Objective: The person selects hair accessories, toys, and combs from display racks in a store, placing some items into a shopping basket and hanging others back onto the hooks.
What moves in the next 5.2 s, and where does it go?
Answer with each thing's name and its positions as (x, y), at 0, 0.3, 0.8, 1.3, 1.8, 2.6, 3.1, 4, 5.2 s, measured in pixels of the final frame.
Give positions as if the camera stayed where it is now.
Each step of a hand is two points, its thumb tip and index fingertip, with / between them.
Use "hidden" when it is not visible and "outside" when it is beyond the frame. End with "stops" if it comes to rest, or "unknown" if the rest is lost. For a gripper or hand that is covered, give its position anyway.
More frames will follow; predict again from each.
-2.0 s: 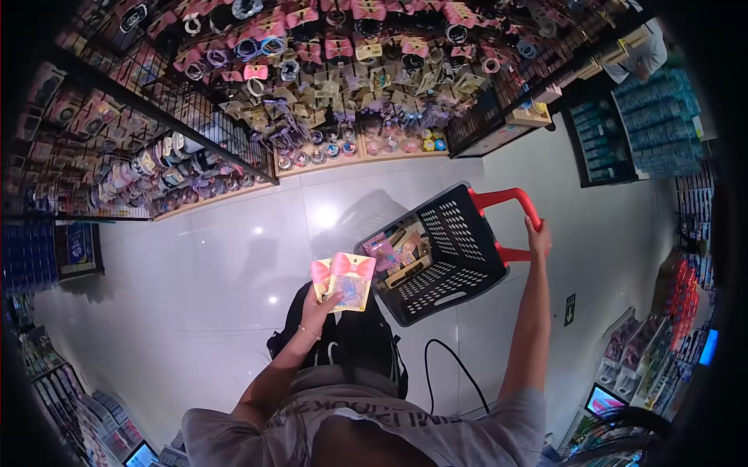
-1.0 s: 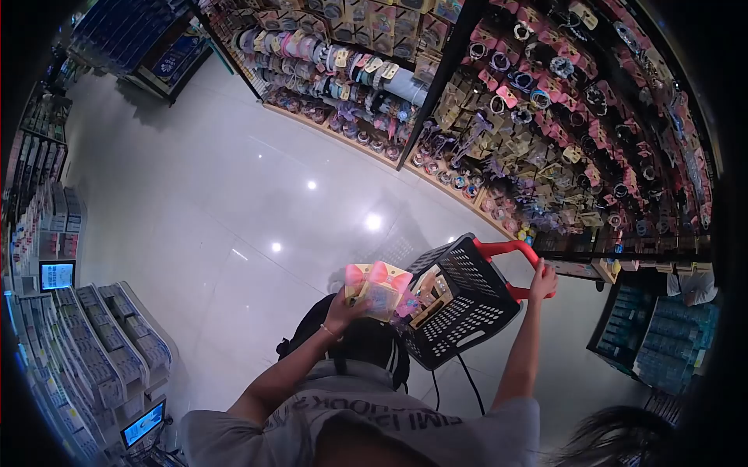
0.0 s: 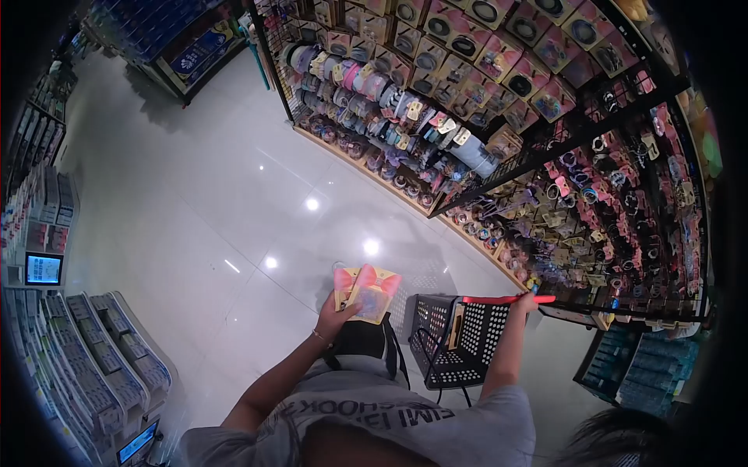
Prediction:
black shopping basket with red handle: (458, 339) (457, 322) (441, 278) (414, 248) (412, 239) stops
pink bow card of pastel hair ties: (373, 293) (353, 240) (312, 152) (317, 85) (348, 67) (451, 81) (580, 93) (578, 86) hidden
pink bow card of blue and brown hair ties: (344, 287) (324, 224) (277, 130) (283, 62) (324, 35) (434, 40) (453, 89) (457, 57) outside
left hand: (359, 306)/(354, 291) (339, 242)/(335, 229) (287, 143)/(289, 133) (291, 71)/(296, 67) (328, 47)/(333, 43) (433, 55)/(438, 52) (449, 83)/(454, 86) (443, 42)/(454, 53) outside
right hand: (532, 287)/(532, 291) (519, 279)/(522, 277) (463, 245)/(459, 252) (397, 212)/(394, 221) (363, 204)/(370, 210) (442, 63)/(478, 74) (582, 98)/(603, 103) (579, 90)/(596, 89) (334, 14)/(367, 3)

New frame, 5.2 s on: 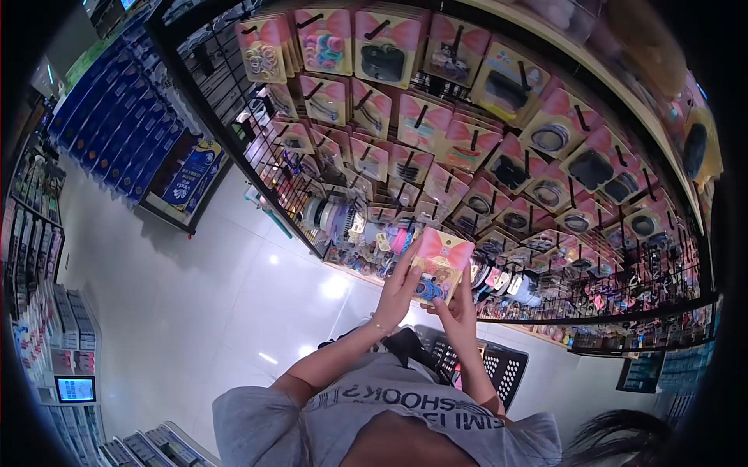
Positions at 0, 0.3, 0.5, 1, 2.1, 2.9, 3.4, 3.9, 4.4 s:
pink bow card of blue and brown hair ties: (439, 267) (379, 264) (363, 271) (403, 279) (532, 318) (544, 301) (472, 264) (420, 239) (438, 222)
left hand: (420, 269)/(419, 241) (357, 264)/(354, 241) (341, 270)/(341, 250) (381, 278)/(381, 256) (520, 321)/(526, 295) (533, 309)/(535, 281) (461, 282)/(451, 250) (407, 259)/(394, 226) (418, 240)/(411, 201)
right hand: (437, 300)/(469, 264) (379, 300)/(413, 254) (365, 307)/(398, 260) (397, 317)/(435, 280) (516, 344)/(548, 324) (531, 326)/(558, 305) (470, 298)/(500, 258) (423, 279)/(453, 236) (432, 263)/(474, 223)

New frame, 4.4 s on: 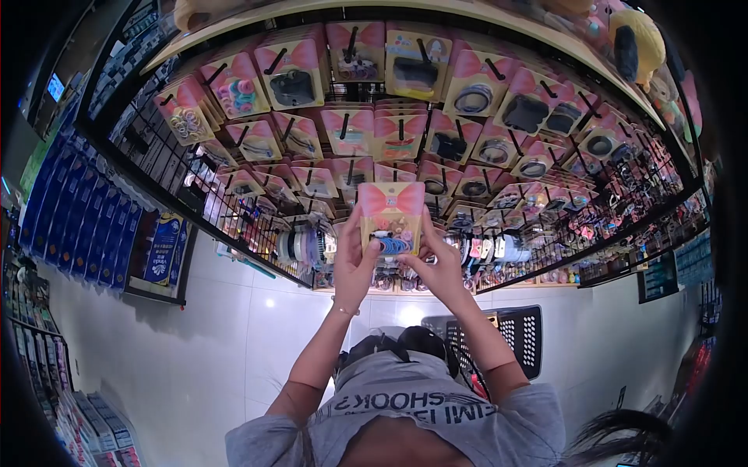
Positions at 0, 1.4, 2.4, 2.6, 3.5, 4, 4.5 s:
pink bow card of blue and brown hair ties: (390, 219) (357, 56) hidden hidden hidden hidden hidden
left hand: (377, 242)/(359, 208) (368, 101)/(359, 74) (506, 355)/(505, 337) (519, 362)/(516, 350) (526, 365)/(524, 357) stops
right hand: (400, 259)/(426, 208) (390, 97)/(395, 71) (505, 357)/(516, 340) (529, 363)/(537, 350) (522, 370)/(524, 361) (517, 373)/(522, 363) (518, 375)/(526, 364)

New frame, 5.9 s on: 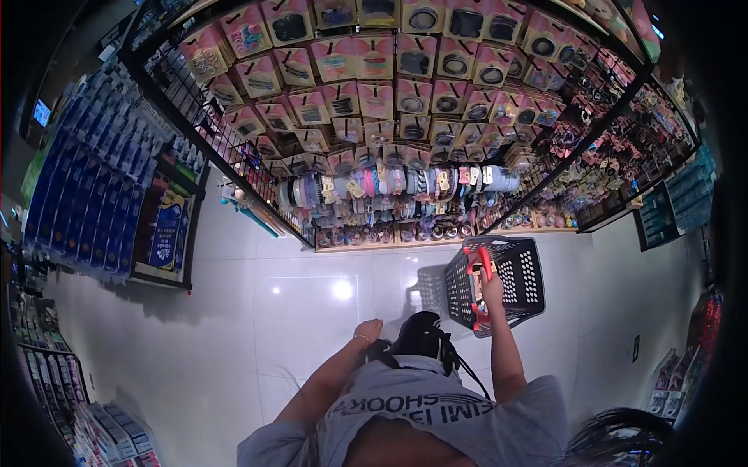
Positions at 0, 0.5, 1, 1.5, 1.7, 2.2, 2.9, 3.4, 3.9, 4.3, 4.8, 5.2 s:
black shopping basket with red handle: (496, 284) (474, 287) (439, 289) (380, 300) (353, 305) (313, 298) (243, 274) (225, 248) (213, 208) (208, 181) (212, 176) (211, 186)
left hand: (382, 321)/(379, 326) (314, 358)/(318, 362) (266, 327)/(271, 329) (221, 315)/(227, 316) (203, 331)/(207, 335) (185, 271)/(189, 275) (175, 218)/(176, 223) (195, 171)/(197, 175) (223, 128)/(224, 133) (221, 123)/(222, 129) (209, 136)/(213, 138) (210, 137)/(212, 140)
right hand: (482, 269)/(487, 278) (458, 266)/(465, 277) (418, 265)/(427, 275) (333, 284)/(345, 296) (301, 290)/(313, 300) (258, 283)/(268, 292) (191, 259)/(195, 268) (183, 230)/(185, 238) (188, 184)/(187, 193) (200, 148)/(198, 157) (209, 131)/(210, 136) (209, 133)/(211, 139)

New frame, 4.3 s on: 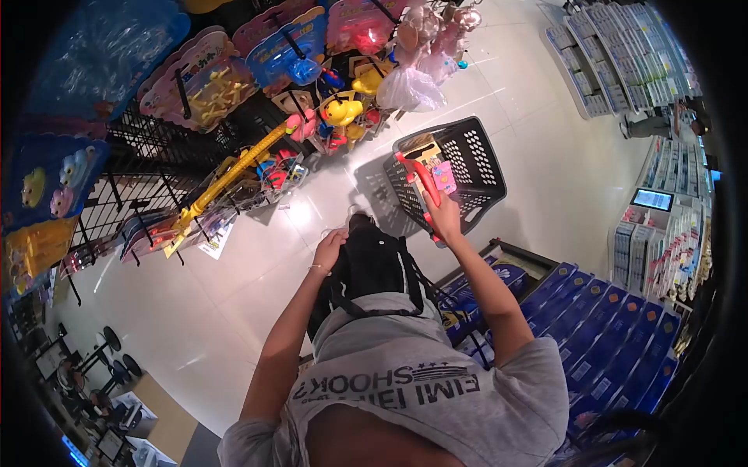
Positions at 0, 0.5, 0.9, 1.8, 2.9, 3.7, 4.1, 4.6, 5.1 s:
black shopping basket with red handle: (444, 177) (443, 168) (457, 163) (464, 167) (431, 181) stops
pink blister pack of three googly-eyed toys: (443, 177) (443, 177) (443, 177) (443, 177) (434, 179) (454, 183) (487, 207) (493, 225) (431, 212)
left hand: (339, 234)/(347, 230) (394, 198)/(389, 196) (397, 189)/(396, 187) (407, 192)/(395, 180) (417, 212)/(418, 213) (423, 218)/(419, 219) (455, 210)/(439, 200) (456, 236)/(451, 230) (394, 230)/(376, 209)
right hand: (426, 193)/(434, 199) (387, 198)/(391, 201) (393, 194)/(394, 191) (442, 215)/(443, 215) (433, 182)/(433, 173) (456, 199)/(459, 198) (493, 220)/(491, 219) (501, 227)/(509, 206) (451, 216)/(462, 176)

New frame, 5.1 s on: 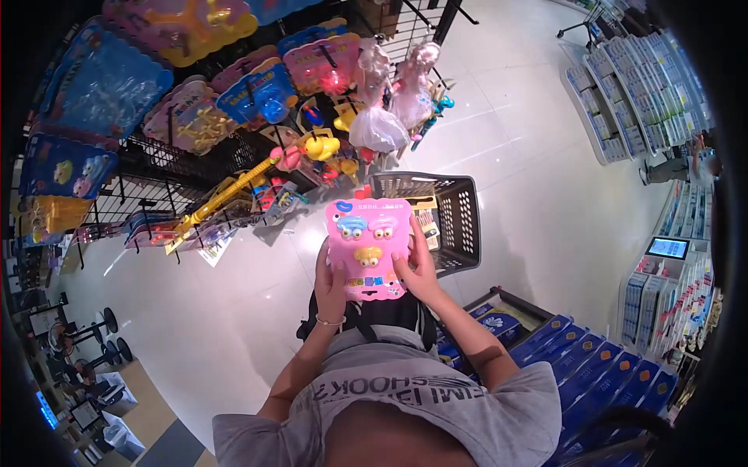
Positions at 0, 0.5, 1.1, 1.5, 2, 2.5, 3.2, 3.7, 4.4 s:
black shopping basket with red handle: (430, 222) (430, 222) (430, 222) (430, 222) (430, 222) (430, 222) (430, 222) (403, 228) (357, 271)
pink blister pack of three googly-eyed toys: (368, 249) (253, 239) (213, 204) (182, 212) (125, 219) (67, 202) (64, 174) stops
left hand: (337, 262)/(324, 241) (222, 246)/(213, 219) (160, 227)/(165, 218) (130, 214)/(140, 212) (89, 246)/(76, 235) (38, 232)/(30, 222) (41, 210)/(32, 217) (210, 278)/(206, 270) (221, 356)/(223, 353)
right hand: (396, 256)/(412, 217) (274, 217)/(277, 193) (257, 218)/(264, 199) (185, 214)/(186, 157) (119, 219)/(109, 165) (51, 205)/(29, 166) (314, 196)/(321, 179) (362, 213)/(356, 229) (309, 289)/(316, 309)

